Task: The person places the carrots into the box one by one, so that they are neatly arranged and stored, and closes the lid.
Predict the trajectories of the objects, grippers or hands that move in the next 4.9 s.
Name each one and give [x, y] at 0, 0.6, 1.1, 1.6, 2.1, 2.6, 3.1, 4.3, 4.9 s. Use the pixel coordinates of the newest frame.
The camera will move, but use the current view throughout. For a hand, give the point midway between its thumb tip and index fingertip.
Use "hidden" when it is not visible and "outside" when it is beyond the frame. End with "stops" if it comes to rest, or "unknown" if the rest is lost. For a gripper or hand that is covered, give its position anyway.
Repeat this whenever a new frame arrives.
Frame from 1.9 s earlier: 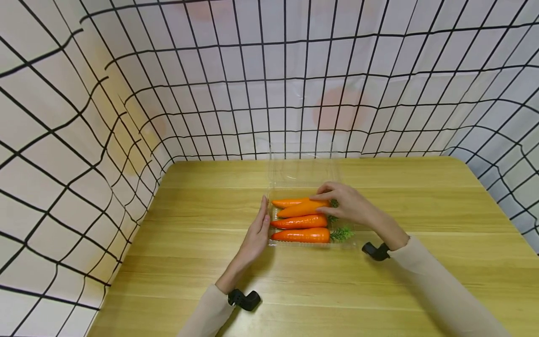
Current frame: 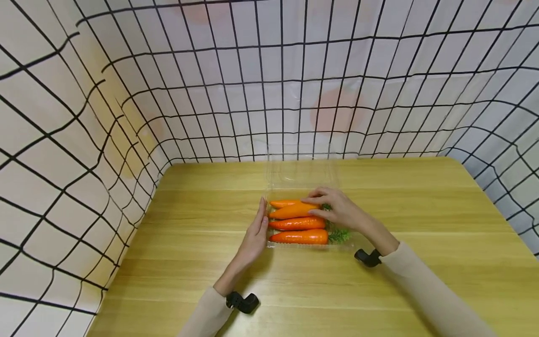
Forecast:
light orange carrot with green leaves: [296, 211] [299, 211] [302, 209] stops
right hand: [309, 208] [309, 207] [312, 199] [331, 176] [347, 162] [346, 166] [344, 166] [350, 155] [359, 155]

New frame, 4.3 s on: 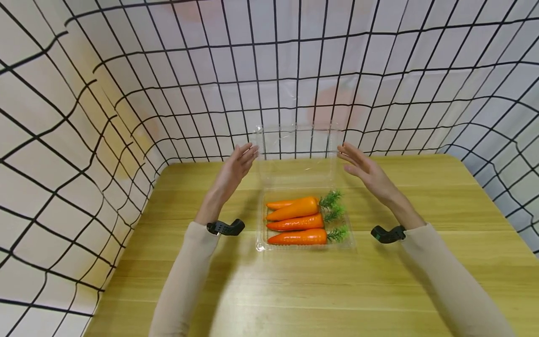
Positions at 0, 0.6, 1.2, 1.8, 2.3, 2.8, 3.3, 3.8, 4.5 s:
clear plastic box with hinged lid: [302, 195] [303, 198] [305, 206] [305, 214] [302, 207] [302, 203] stops
left hand: [250, 144] [247, 146] [250, 171] [258, 195] [260, 200] [261, 204] [262, 207] [262, 212] [262, 215]
right hand: [347, 153] [355, 153] [363, 172] [361, 195] [353, 201] [351, 203] [348, 211] stops

